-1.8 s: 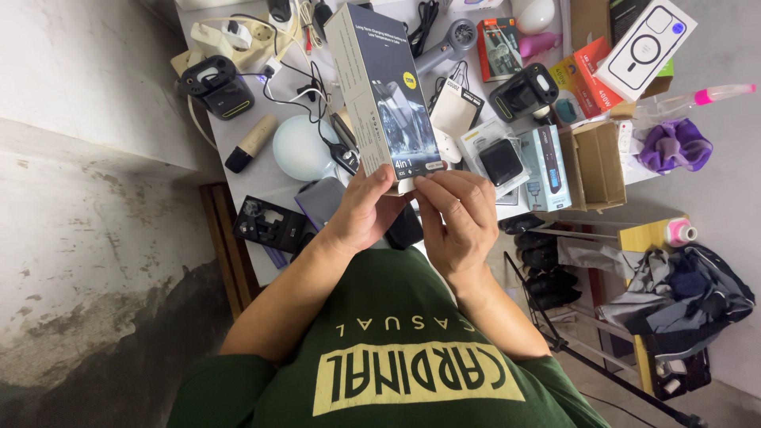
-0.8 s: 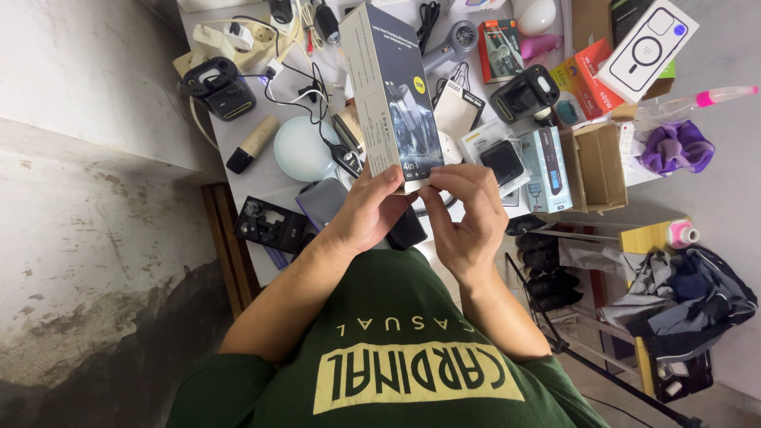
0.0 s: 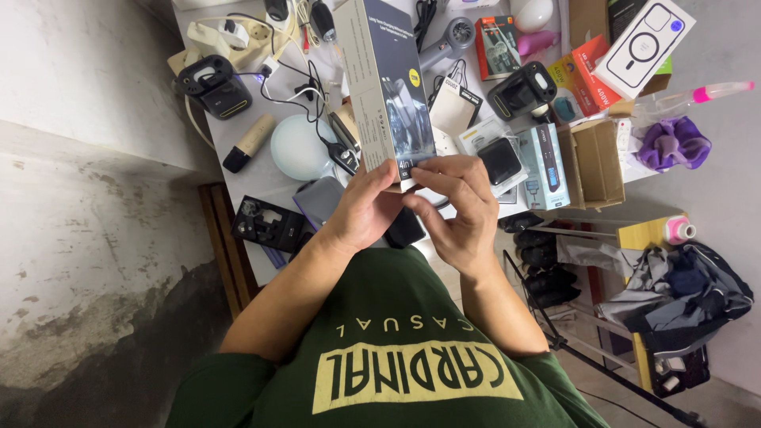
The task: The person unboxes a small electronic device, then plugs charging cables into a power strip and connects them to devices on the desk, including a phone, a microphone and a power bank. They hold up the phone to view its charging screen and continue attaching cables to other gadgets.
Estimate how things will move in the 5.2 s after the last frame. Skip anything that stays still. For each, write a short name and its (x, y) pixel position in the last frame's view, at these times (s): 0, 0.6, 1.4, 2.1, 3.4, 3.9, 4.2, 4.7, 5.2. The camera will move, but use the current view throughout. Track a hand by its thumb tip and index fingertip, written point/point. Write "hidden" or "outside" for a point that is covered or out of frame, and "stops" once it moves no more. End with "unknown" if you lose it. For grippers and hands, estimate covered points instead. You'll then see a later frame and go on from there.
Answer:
dark blue and white product box: (386, 89) (376, 87) (407, 99) (451, 155) hidden hidden hidden outside outside
left hand: (386, 166)/(404, 143) (398, 178)/(393, 128) (387, 165)/(419, 158) (428, 216)/(435, 192) (377, 160)/(371, 137) (378, 155)/(381, 141) (373, 150)/(377, 137) (367, 148)/(371, 136) (368, 147)/(370, 135)
right hand: (402, 198)/(420, 175) (410, 200)/(417, 189) (416, 192)/(426, 172) (426, 222)/(397, 182) unknown

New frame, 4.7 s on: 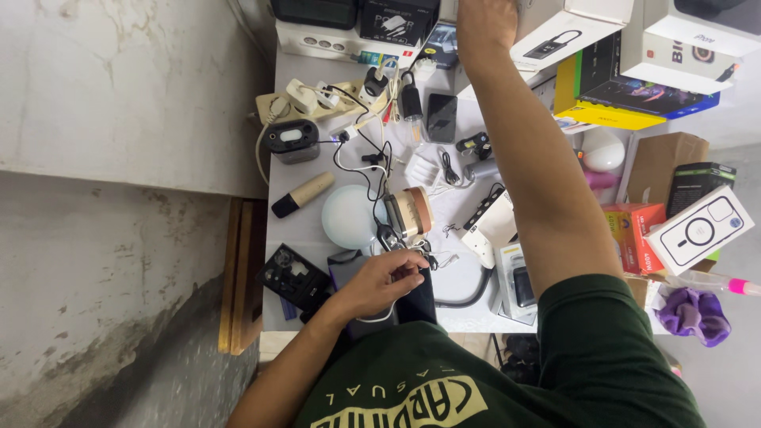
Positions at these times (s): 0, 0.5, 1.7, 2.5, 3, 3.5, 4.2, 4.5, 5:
left hand: (419, 281)/(425, 268) (420, 281)/(424, 266) (381, 295)/(385, 288) (296, 324)/(301, 316) (250, 304)/(232, 288) (274, 306)/(239, 288) (270, 309)/(243, 296) (294, 349)/(287, 346) (269, 321)/(254, 316)
right hand: (474, 8)/(472, 7) (476, 17)/(473, 18) (456, 253)/(457, 247) (355, 388)/(382, 352) (339, 382)/(389, 322) (345, 384)/(387, 324) (406, 337)/(421, 329) (401, 341)/(413, 336) (395, 351)/(403, 351)

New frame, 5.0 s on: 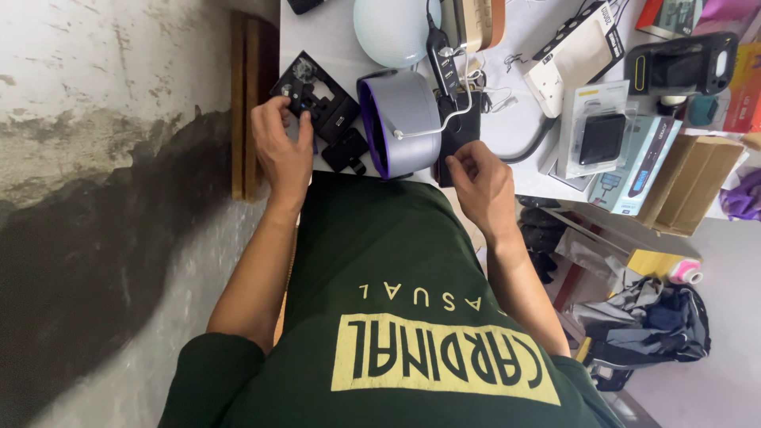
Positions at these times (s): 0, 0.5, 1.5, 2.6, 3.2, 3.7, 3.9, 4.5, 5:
short white charging cable: (504, 102) (504, 102) hidden (504, 98) (553, 118) (541, 166) (541, 162) (538, 132) (550, 140)
left hand: (305, 115)/(289, 102) (308, 105)/(292, 93) (392, 55)/(397, 42) (432, 48)/(436, 38) (459, 65)/(468, 49) (507, 141)/(523, 123) (505, 149)/(516, 130) (480, 96)/(483, 87) (523, 108)/(530, 99)
right hand: (451, 158)/(458, 160) (456, 156)/(464, 152) (493, 102)/(510, 81) (516, 101)/(519, 100) (578, 120)/(570, 122) (572, 131)/(557, 147) (562, 128)/(547, 142) (604, 177)/(580, 174) (592, 166)/(588, 148)

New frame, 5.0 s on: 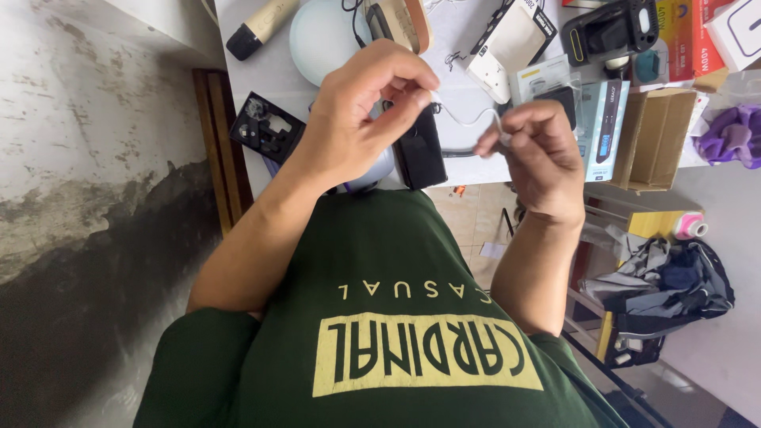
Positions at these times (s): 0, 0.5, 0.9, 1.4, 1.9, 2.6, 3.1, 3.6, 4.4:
short white charging cable: (471, 121) (479, 125) (487, 116) (433, 134) (418, 138) (422, 138) (417, 138) (411, 138) (419, 137)
small black clip-on microphone: (256, 131) (256, 131) (256, 131) (256, 131) (256, 131) (257, 135) (259, 138) (248, 145) (258, 138)
left hand: (429, 97)/(430, 89) (483, 123)/(487, 112) (336, 65)/(339, 54) (228, 135)/(222, 127) (254, 145)/(233, 131) (262, 125)/(263, 115) (245, 126)/(252, 111) (228, 135)/(231, 130) (256, 152)/(262, 153)
right hand: (516, 137)/(509, 121) (483, 131)/(490, 115) (492, 123)/(488, 125) (443, 139)/(440, 140) (428, 143)/(424, 144) (432, 143)/(428, 145) (427, 142)/(422, 143) (422, 142)/(418, 143) (428, 142)/(424, 143)

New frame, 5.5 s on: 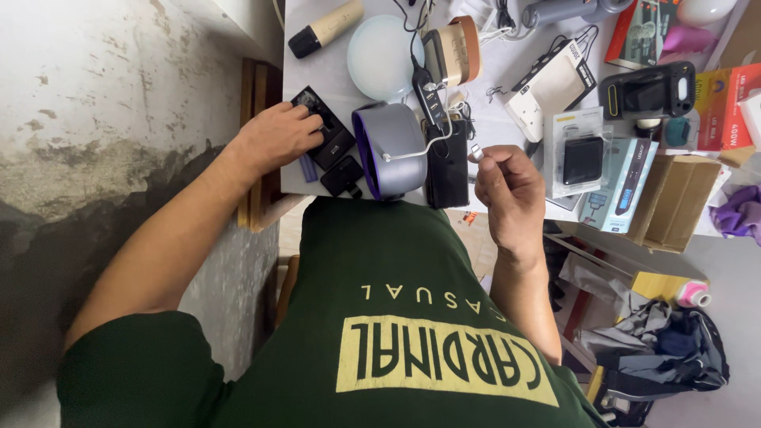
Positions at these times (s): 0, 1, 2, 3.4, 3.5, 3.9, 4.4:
short white charging cable: (476, 153) (430, 190) (474, 165) (501, 176) (502, 176) (504, 184) (508, 181)
small black clip-on microphone: (316, 126) (318, 127) (379, 111) (462, 145) (465, 146) (478, 158) (484, 155)
left hand: (305, 140)/(306, 145) (305, 139)/(315, 137) (367, 107)/(372, 92) (448, 152)/(457, 123) (450, 153)/(460, 126) (462, 166)/(481, 131) (466, 163)/(486, 126)
right hand: (485, 162)/(477, 162) (436, 195)/(433, 195) (481, 174)/(476, 170) (487, 173)/(491, 168) stops

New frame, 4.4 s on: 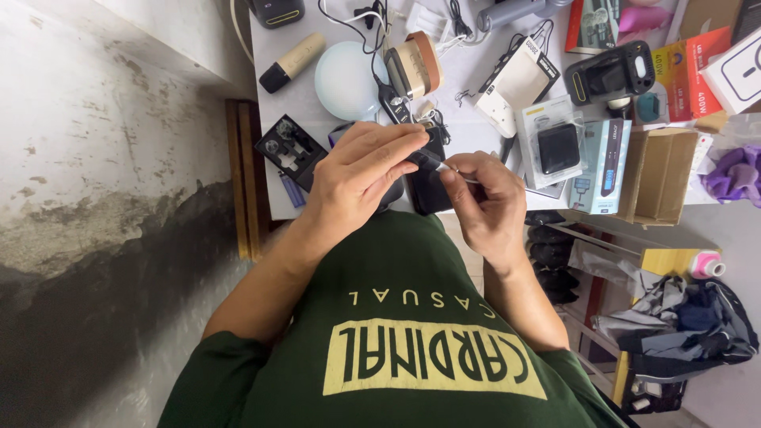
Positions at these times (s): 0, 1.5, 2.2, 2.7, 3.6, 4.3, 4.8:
short white charging cable: (464, 177) (509, 161) (554, 150) (504, 142) (487, 152) (535, 161) (488, 138)
small black clip-on microphone: (426, 158) (460, 162) (510, 195) (479, 179) (462, 183) (498, 187) (489, 163)
black USB hub with cables: (396, 108) (396, 108) (396, 108) (401, 112) (410, 104) (413, 85) (408, 90)
left hand: (415, 168)/(420, 131) (455, 173)/(465, 149) (423, 137)/(428, 126) (386, 98)/(388, 71) (391, 79)/(391, 72) (384, 57)/(394, 63) (384, 61)/(398, 63)
right hand: (444, 171)/(448, 170) (473, 147)/(475, 132) (535, 142)/(498, 142) (491, 141)/(469, 152) (472, 148)/(474, 133) (522, 148)/(522, 136) (496, 129)/(494, 125)

